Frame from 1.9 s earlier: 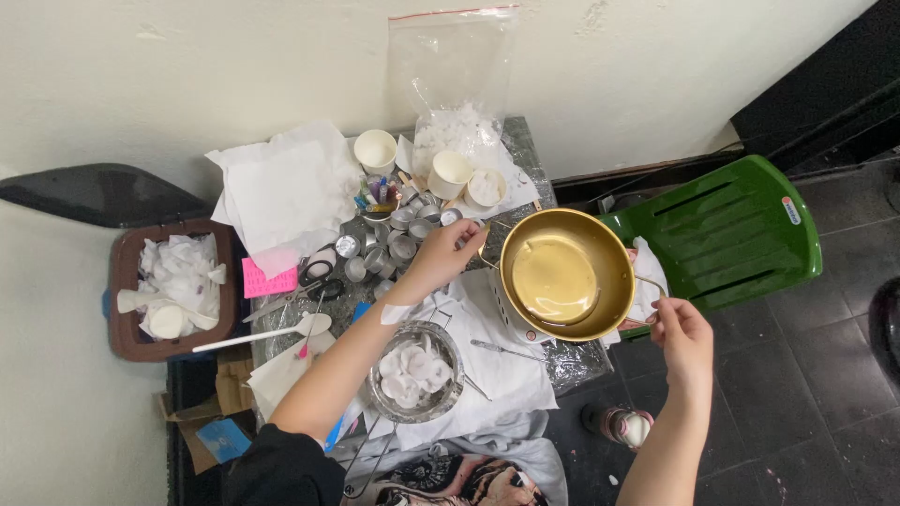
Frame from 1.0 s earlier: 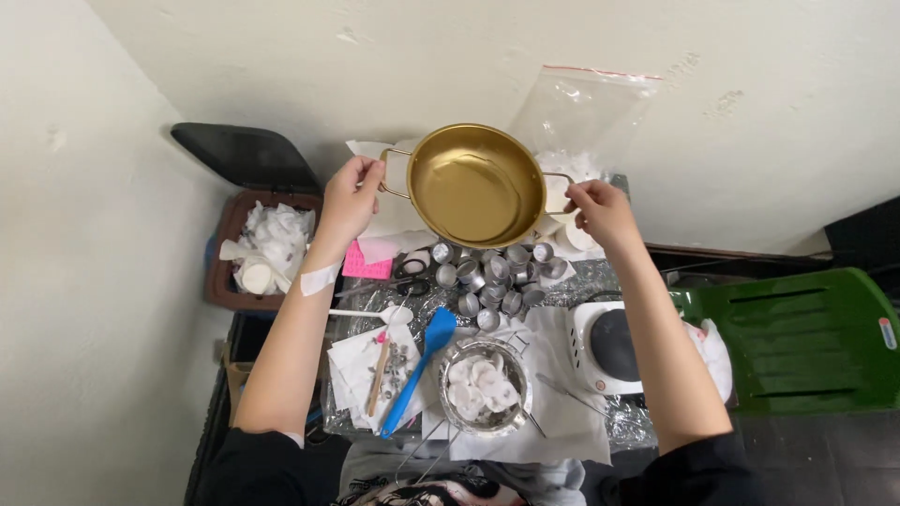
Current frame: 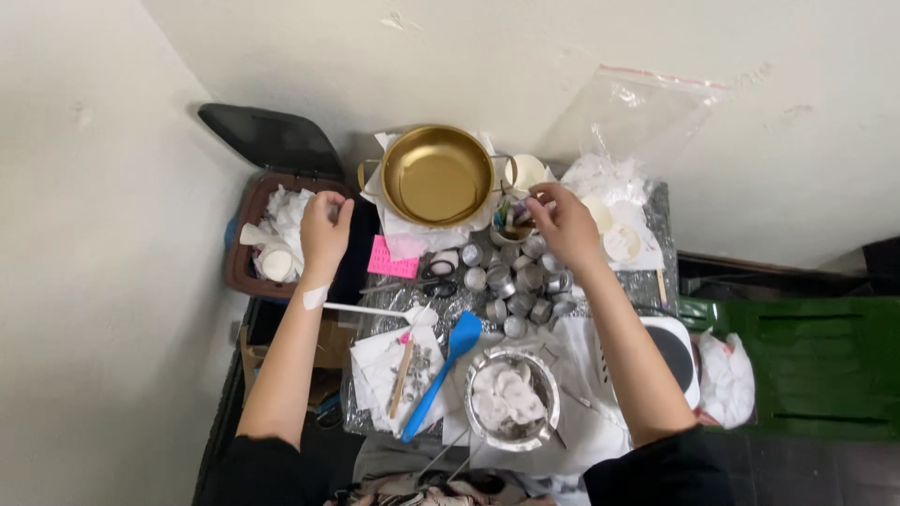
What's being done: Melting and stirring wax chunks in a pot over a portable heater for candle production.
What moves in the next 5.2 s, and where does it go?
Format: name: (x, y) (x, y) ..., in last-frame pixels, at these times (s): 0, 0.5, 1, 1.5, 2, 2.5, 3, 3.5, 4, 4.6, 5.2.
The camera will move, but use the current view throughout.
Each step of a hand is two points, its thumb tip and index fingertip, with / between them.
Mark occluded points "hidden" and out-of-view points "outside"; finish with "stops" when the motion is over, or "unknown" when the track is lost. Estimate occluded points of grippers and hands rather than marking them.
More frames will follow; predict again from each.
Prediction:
steel melting pot with wax chunks: (510, 398) (510, 398) (510, 398) (510, 398) (546, 425) (699, 398) (686, 391) (722, 405) (723, 403) (709, 405) (709, 405)
left hand: (351, 203)/(342, 206) (438, 443)/(438, 434) (517, 415)/(505, 408) (497, 409)/(504, 397) (484, 416)/(494, 406) (603, 475)/(613, 428) (614, 475)/(621, 413) (609, 429)/(619, 386) (617, 406)/(631, 374) (587, 407)/(594, 364) (464, 391)/(457, 376)
right hand: (530, 203)/(535, 191) (585, 440)/(586, 431) (576, 455)/(577, 447) (499, 497)/(482, 478) outside (624, 460)/(609, 464) (616, 427)/(586, 422) (667, 457)/(702, 459) (673, 453)/(689, 454) stops

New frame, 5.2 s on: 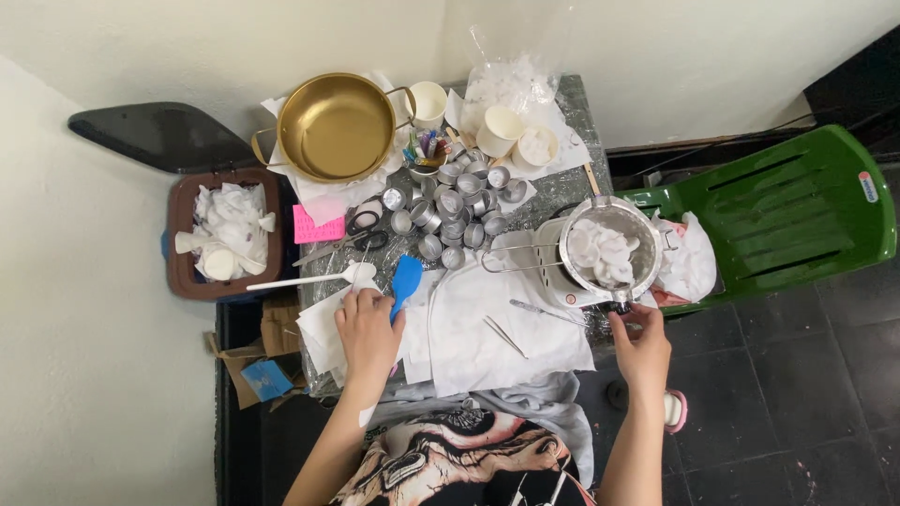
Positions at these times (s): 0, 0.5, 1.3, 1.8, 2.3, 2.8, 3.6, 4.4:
blue silicone spatula: (397, 301) (403, 299) (624, 258) (650, 275) (659, 277) (649, 282) (645, 287) (641, 282)
left hand: (400, 314)/(390, 303) (405, 305)/(400, 299) (587, 258)/(583, 257) (600, 259)/(609, 242) (616, 263)/(614, 261) (592, 267)/(610, 256) (633, 254)/(638, 224) (642, 273)/(647, 213)
right hand: (612, 316)/(634, 309) (637, 314)/(666, 301) (613, 317)/(604, 301) (632, 320)/(646, 307) (642, 324)/(652, 310) (647, 328)/(620, 312) (639, 334)/(610, 319) (638, 337)/(618, 320)

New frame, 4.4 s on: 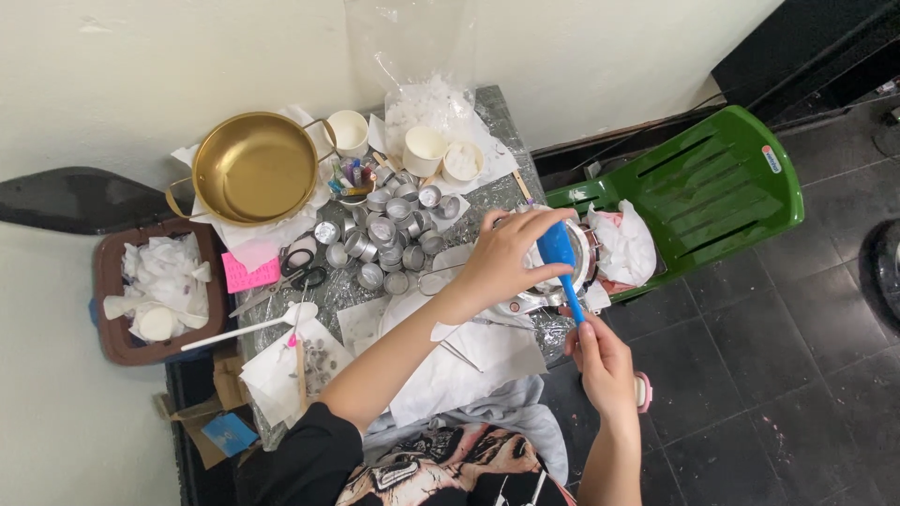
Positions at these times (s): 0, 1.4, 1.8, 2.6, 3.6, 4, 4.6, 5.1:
blue silicone spatula: (567, 278) (567, 286) (571, 285) (597, 285) (587, 283) stops
left hand: (569, 267)/(564, 209) (541, 251)/(542, 247) (534, 242)/(540, 233) (528, 260)/(527, 259) (538, 241)/(535, 243) (535, 242)/(540, 240) (552, 248)/(551, 237) (528, 243)/(530, 238)
right hand: (584, 326)/(563, 312) (592, 330)/(584, 314) (596, 329)/(582, 313) (616, 324)/(591, 314) (606, 323)/(581, 315) (606, 325)/(582, 313) (598, 332)/(588, 314) (595, 330)/(601, 309)

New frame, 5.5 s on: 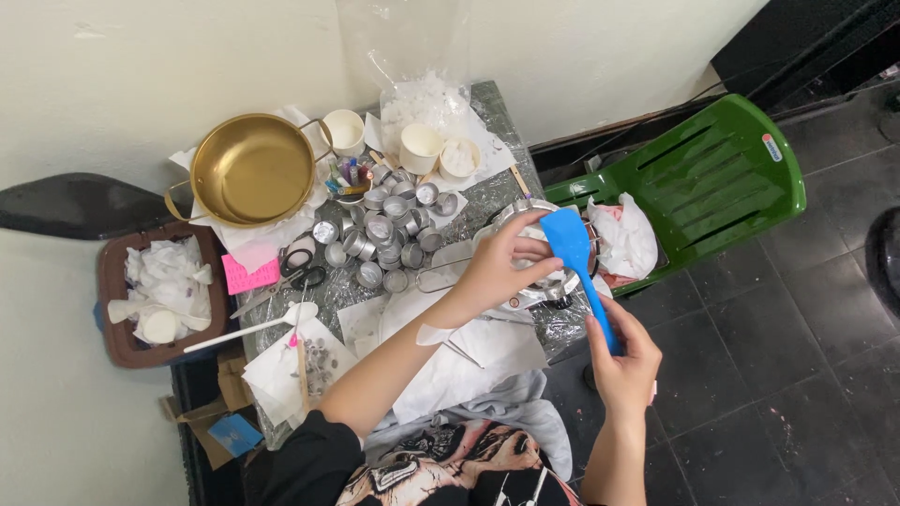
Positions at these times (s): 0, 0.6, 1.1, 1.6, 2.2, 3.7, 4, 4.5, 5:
blue silicone spatula: (585, 278) (588, 278) (590, 271) (589, 277) (585, 280) (625, 295) (639, 262) (605, 294) (623, 260)
left hand: (556, 266)/(551, 218) (547, 258)/(541, 232) (540, 257)/(536, 248) (528, 255)/(538, 248) (553, 260)/(546, 251) (491, 289)/(485, 250) (475, 295)/(463, 259) (495, 315)/(485, 282) (491, 320)/(481, 286)
right hand: (589, 317)/(602, 295) (592, 313)/(606, 293) (602, 312)/(607, 293) (607, 316)/(589, 300) (603, 319)/(580, 305) (656, 331)/(665, 303) (682, 299)/(679, 272) (617, 340)/(625, 314) (655, 295)/(649, 277)

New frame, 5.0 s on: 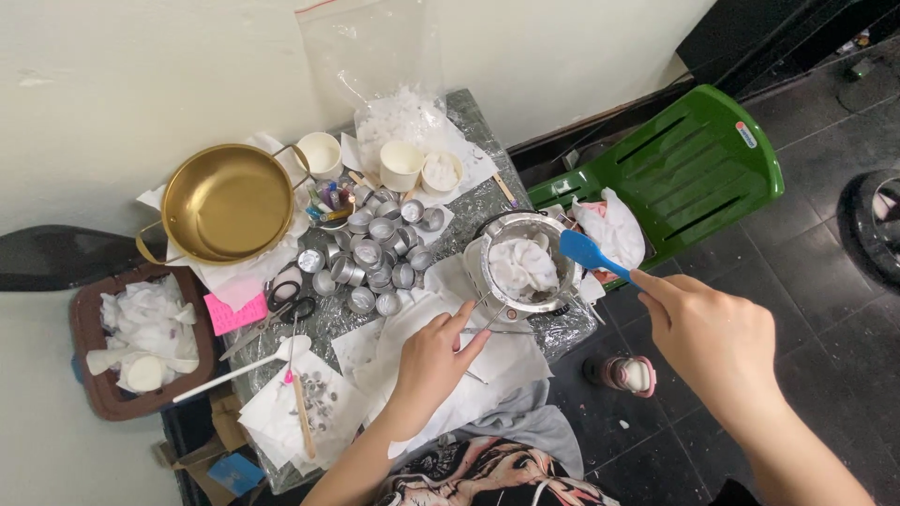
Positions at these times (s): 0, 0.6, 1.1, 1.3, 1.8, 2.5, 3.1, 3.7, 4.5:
blue silicone spatula: (609, 264) (577, 249) (558, 238) (583, 250) (587, 235) (550, 235) (588, 242) (586, 255) (584, 233)
right hand: (644, 297)/(636, 278) (616, 283)/(597, 261) (597, 270)/(585, 245) (640, 279)/(601, 248) (626, 253)/(614, 238) (589, 268)/(572, 240) (653, 278)/(615, 246) (642, 301)/(613, 266) (633, 263)/(611, 239)

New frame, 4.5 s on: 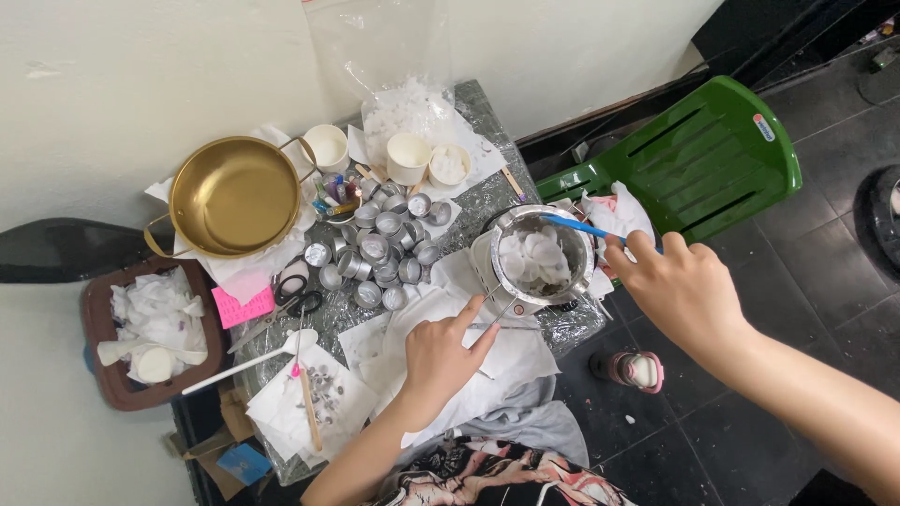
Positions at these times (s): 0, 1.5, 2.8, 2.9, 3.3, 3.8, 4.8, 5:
steel melting pot with wax chunks: (541, 254) (545, 255) (541, 271) (540, 271) (543, 277) stops
blue silicone spatula: (593, 231) (594, 265) (564, 287) (570, 283) (570, 279) (570, 281) (570, 280) (587, 282)
right hand: (644, 262)/(622, 237) (624, 302)/(622, 285) (617, 295)/(606, 289) (618, 286)/(608, 284) (620, 277)/(610, 279) (613, 275)/(605, 278) (622, 284)/(613, 282) (649, 288)/(632, 284)

